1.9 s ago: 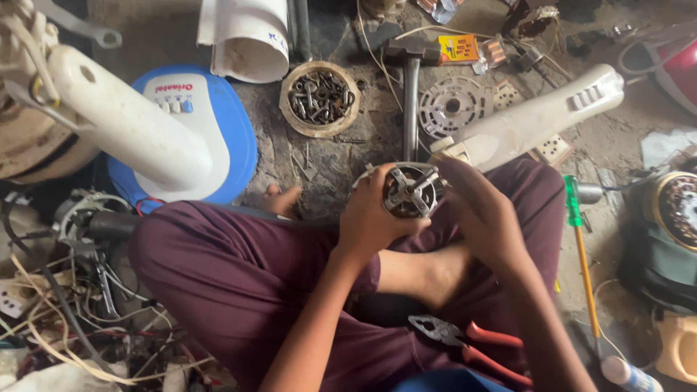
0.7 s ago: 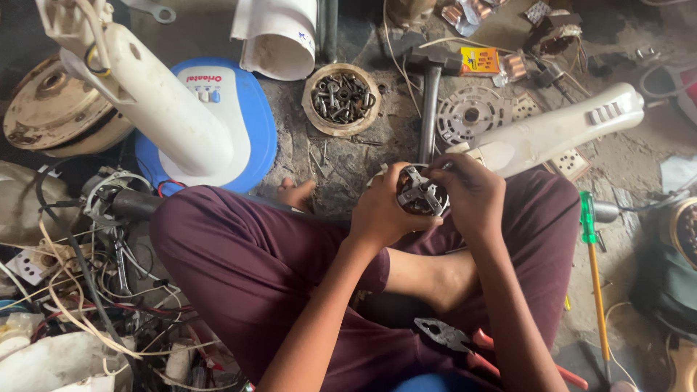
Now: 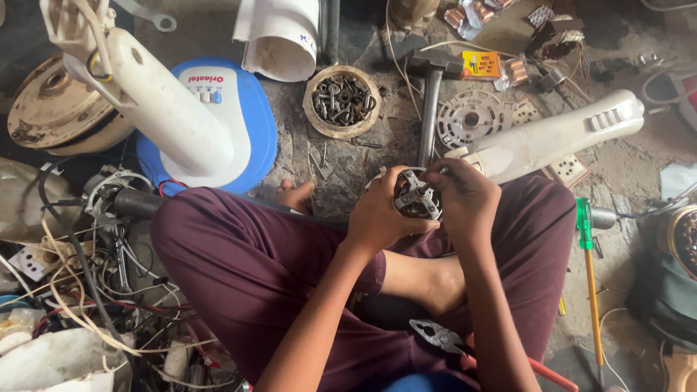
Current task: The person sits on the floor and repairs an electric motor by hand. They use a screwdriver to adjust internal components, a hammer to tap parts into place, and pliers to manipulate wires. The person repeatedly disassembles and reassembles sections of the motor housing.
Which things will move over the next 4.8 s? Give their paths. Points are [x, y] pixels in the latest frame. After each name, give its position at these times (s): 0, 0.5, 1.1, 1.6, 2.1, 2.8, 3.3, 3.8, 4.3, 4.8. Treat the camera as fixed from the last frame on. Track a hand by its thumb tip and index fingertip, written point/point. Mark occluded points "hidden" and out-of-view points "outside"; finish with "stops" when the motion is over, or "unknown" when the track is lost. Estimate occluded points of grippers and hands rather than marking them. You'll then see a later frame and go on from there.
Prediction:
round metal fan motor: [417, 196] [417, 196] [416, 194] [412, 190] [401, 176] [397, 169] [401, 170] [396, 170] stops
left hand: [435, 227]/[406, 166] [436, 226]/[408, 167] [434, 226]/[406, 167] [434, 218]/[399, 155] [412, 186]/[385, 154] [408, 198]/[367, 145] [385, 173]/[378, 144] [385, 167]/[380, 142] [386, 165]/[380, 142] [379, 164]/[380, 141]
right hand: [433, 172]/[433, 166] [435, 173]/[433, 168] [433, 170]/[437, 163] [471, 216]/[469, 205] [470, 256]/[465, 247] [431, 170]/[436, 149] [411, 159]/[418, 149] [401, 156]/[408, 146] [403, 151]/[411, 138] [409, 176]/[399, 164]

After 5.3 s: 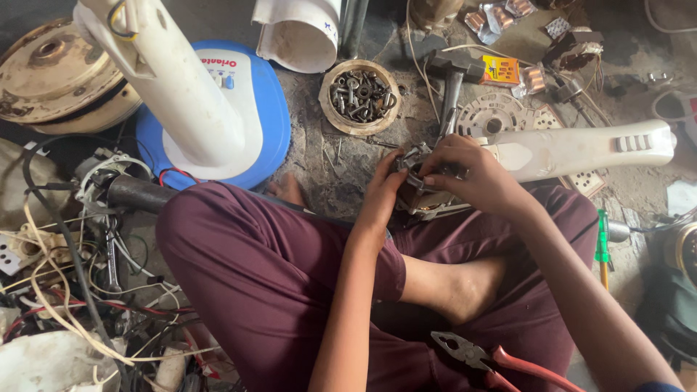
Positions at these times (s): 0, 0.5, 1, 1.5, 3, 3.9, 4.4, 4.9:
round metal fan motor: [423, 177] [436, 177] [435, 175] [444, 178] [430, 177] [433, 177] [443, 180] [439, 191]
small yellow screwdriver: hidden [590, 315] [569, 297] [608, 187] [475, 154] [466, 155] [468, 161] [484, 160]
left hand: [401, 173]/[402, 152] [436, 183]/[411, 162] [435, 186]/[419, 185] [446, 202]/[438, 189] [435, 195]/[439, 185] [443, 201]/[432, 191] [447, 199]/[437, 192] [448, 209]/[440, 197]
right hand: [424, 187]/[427, 172] [530, 266]/[535, 254] [569, 316]/[579, 318] [634, 202]/[651, 175] [493, 152]/[500, 126] [463, 167]/[450, 124] [472, 178]/[450, 160] [474, 171]/[475, 143]

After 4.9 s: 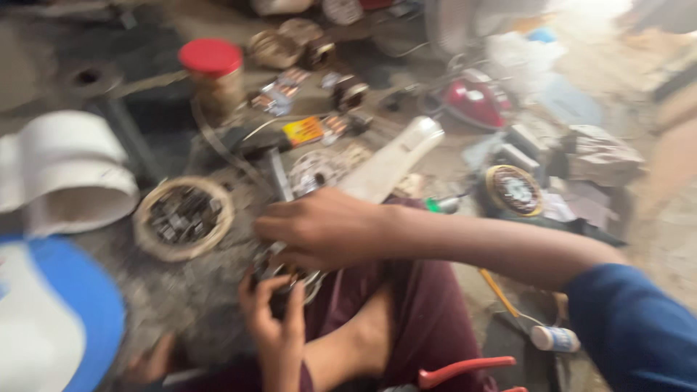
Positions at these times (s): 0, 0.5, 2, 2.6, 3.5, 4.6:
round metal fan motor: [285, 272] [285, 273] [272, 258] [269, 262] [266, 265] [269, 269]
small yellow screwdriver: [282, 260] [290, 255] [273, 245] [270, 252] [269, 256] [269, 262]
left hand: [302, 284]/[289, 277] [300, 283]/[292, 279] [288, 281]/[273, 268] [288, 283]/[273, 272] [283, 284]/[269, 274] [223, 283]/[227, 259]
right hand: [289, 258]/[275, 233] [296, 278]/[261, 262] [279, 257]/[245, 236] [280, 259]/[245, 237] [275, 262]/[242, 241] [264, 269]/[241, 248]

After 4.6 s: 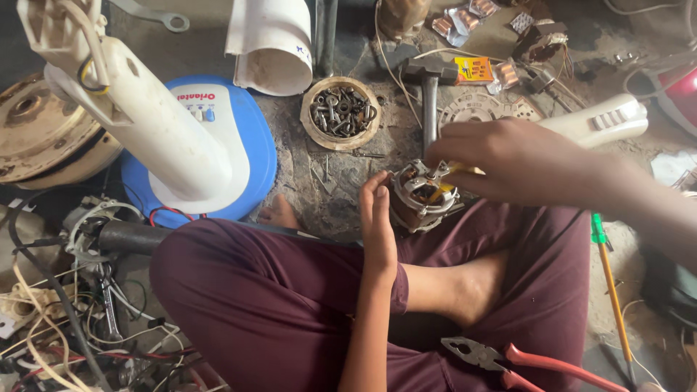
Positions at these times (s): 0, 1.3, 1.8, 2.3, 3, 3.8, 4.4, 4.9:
small yellow screwdriver: [448, 183] [454, 184] [457, 187] [459, 185] [453, 186] [462, 183] [460, 183] [456, 187]
left hand: [382, 189]/[386, 173] [385, 186]/[397, 178] [437, 218]/[423, 209] stops
right hand: [441, 187]/[426, 160] [460, 199]/[431, 173] [459, 197]/[440, 172] [459, 191]/[446, 154] [466, 195]/[441, 161] [466, 186]/[443, 154] [459, 195]/[439, 170] [456, 195]/[436, 163]

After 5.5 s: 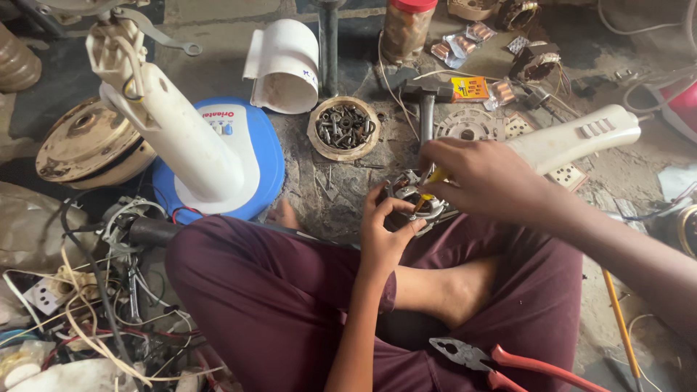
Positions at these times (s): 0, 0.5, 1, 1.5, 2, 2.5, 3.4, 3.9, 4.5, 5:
small yellow screwdriver: [432, 184] [429, 193] [429, 191] [434, 188] [432, 194] [436, 189] [434, 195] stops
right hand: [426, 188]/[427, 164] [422, 189]/[412, 161] [430, 194]/[420, 165] [430, 196]/[415, 163] [429, 196]/[413, 168] [434, 196]/[417, 168] [425, 198]/[415, 174] [430, 196]/[418, 173] [426, 198]/[417, 170] [422, 198]/[407, 171]

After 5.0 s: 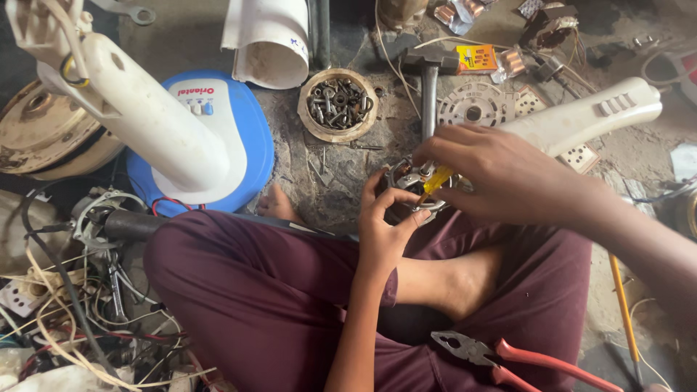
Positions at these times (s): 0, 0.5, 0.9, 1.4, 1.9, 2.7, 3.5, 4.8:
round metal fan motor: [415, 188] [413, 189] [417, 187] [420, 183] [427, 194] stops
small yellow screwdriver: [437, 180] [437, 181] [440, 182] [509, 161] [509, 251] [509, 251] [509, 251] hidden
long thin screw: [323, 159] [323, 159] [323, 159] [323, 159] [323, 159] [323, 159] [450, 151] hidden
left hand: [428, 212]/[416, 198] [428, 212]/[416, 198] [429, 212]/[415, 198] [422, 207]/[406, 189] [366, 162]/[377, 173] [344, 162]/[334, 160] [436, 172]/[442, 164] [414, 137]/[434, 163]
right hand: [435, 192]/[418, 161] [433, 192]/[423, 161] [442, 187]/[426, 162] [523, 141]/[528, 116] [443, 224]/[444, 153] [440, 228]/[441, 157] [454, 160]/[449, 142] [460, 185]/[447, 170]

